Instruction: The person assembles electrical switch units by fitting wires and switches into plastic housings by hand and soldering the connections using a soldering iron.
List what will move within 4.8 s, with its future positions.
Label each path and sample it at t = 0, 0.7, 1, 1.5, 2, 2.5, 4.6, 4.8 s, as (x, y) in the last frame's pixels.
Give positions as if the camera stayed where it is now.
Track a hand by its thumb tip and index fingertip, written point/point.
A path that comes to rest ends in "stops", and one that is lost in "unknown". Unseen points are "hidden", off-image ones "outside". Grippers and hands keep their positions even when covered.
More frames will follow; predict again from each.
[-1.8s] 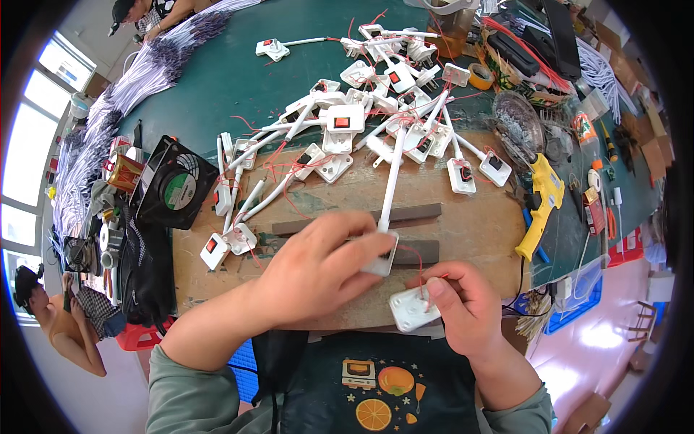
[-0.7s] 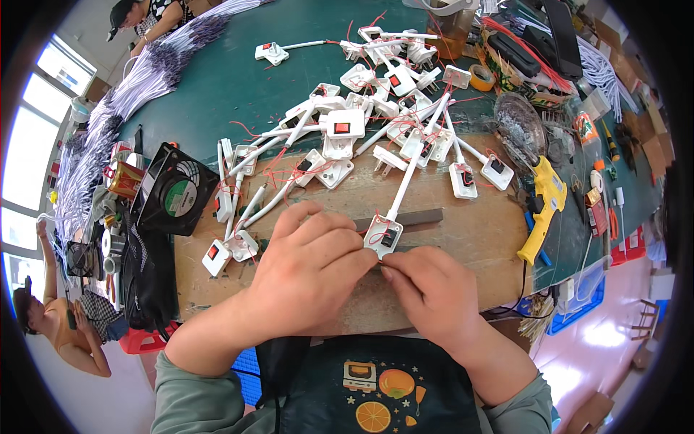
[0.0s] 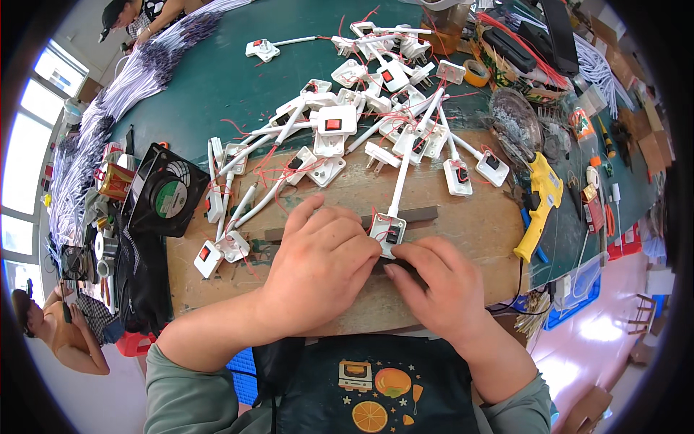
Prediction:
yellow soldering gun: (544, 191) (544, 191) (544, 191) (544, 191) (569, 197) (540, 295) (483, 320) (484, 320)
left hand: (368, 259)/(371, 253) (374, 256)/(374, 251) (377, 251)/(377, 248) (379, 252)/(379, 247) stops
right hand: (396, 267)/(399, 252) (402, 279)/(397, 260) (417, 283)/(414, 263) (541, 227)/(552, 231) (551, 225)/(563, 215) (515, 349)/(528, 287) (480, 371)/(472, 335) (481, 371)/(471, 336)

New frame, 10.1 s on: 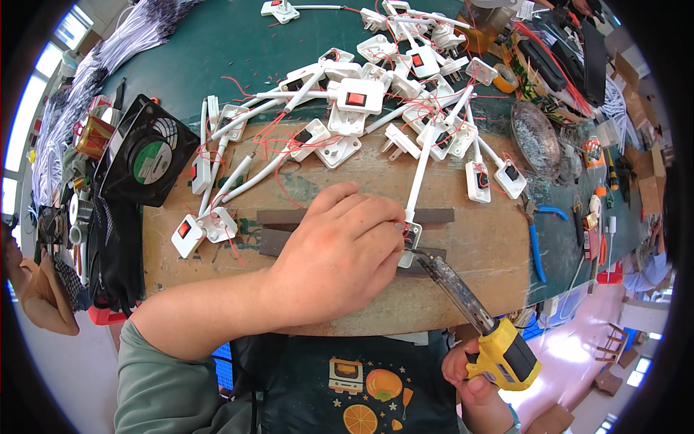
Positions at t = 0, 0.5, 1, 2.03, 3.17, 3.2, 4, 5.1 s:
white switch unit with stem and red wires: (411, 226) (411, 225) (404, 226) (402, 226) (433, 240) (434, 242) (430, 250) (427, 249)
yellow soldering gun: (500, 346) (502, 347) (600, 315) (560, 198) (561, 204) stops

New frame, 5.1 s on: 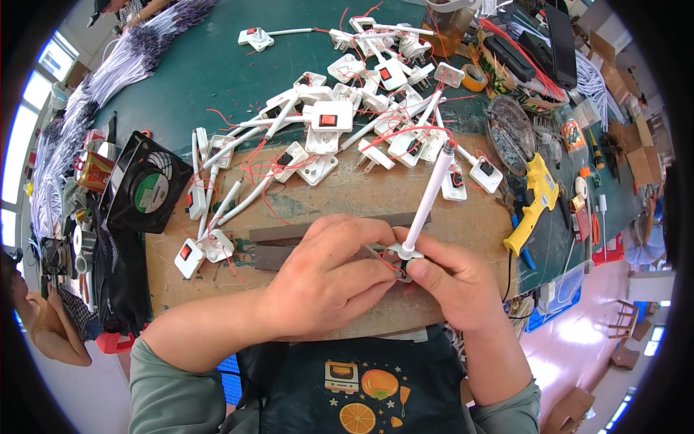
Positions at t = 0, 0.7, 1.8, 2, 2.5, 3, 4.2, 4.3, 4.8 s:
white switch unit with stem and red wires: (407, 251) (486, 367) hidden hidden hidden hidden hidden hidden hidden
white switch unit with stem and red wires: (292, 103) (292, 103) (327, 107) (359, 250) (378, 238) (372, 228) (377, 232) (375, 231) (385, 235)
left hand: (380, 283)/(386, 275) (352, 226)/(358, 199) (194, 87)/(199, 64) (317, 156)/(317, 123) (339, 148)/(342, 101) (361, 246)/(362, 235) (368, 247)/(367, 238) (365, 248)/(365, 239) (372, 249)/(374, 241)
right hand: (407, 266)/(392, 233) (492, 373)/(491, 367) (455, 351)/(453, 336) (449, 351)/(446, 336) (401, 279)/(410, 255) (390, 271)/(404, 257) (412, 241)/(421, 234) (467, 230)/(473, 230) (537, 213)/(532, 231)

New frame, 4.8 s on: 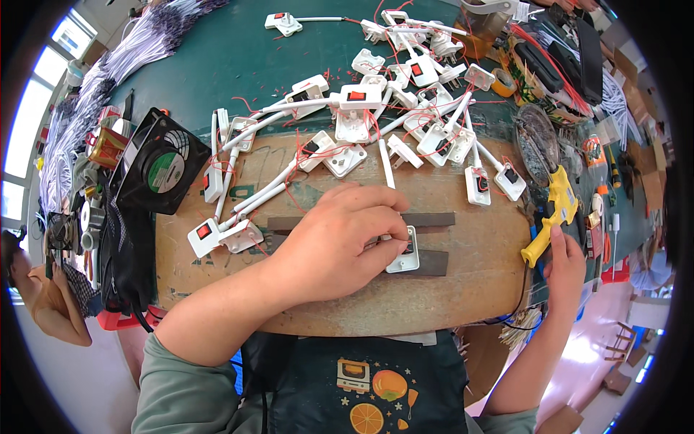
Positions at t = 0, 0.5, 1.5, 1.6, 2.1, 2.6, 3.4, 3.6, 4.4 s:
yellow soldering gun: (561, 202) (591, 229) (508, 342) stops
right hand: (555, 225)/(547, 242) (577, 262)/(583, 247) (479, 371)/(477, 357) (479, 371)/(478, 356) (477, 371)/(481, 350) (481, 372)/(477, 353) (479, 372)/(478, 350) (479, 370)/(479, 349) (477, 375)/(476, 355)

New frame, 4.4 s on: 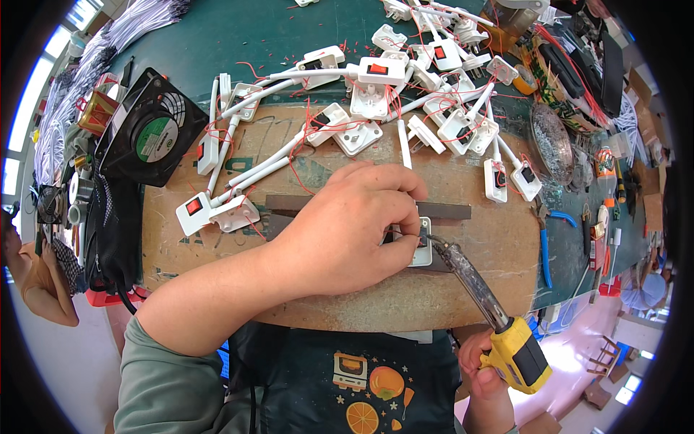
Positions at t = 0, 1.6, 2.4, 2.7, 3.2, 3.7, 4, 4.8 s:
right hand: (478, 379)/(475, 357) (478, 375)/(476, 356) (476, 377)/(474, 355) (478, 382)/(482, 328) (481, 381)/(484, 328) (479, 376)/(481, 345) (480, 375)/(480, 349) (480, 379)/(482, 338)

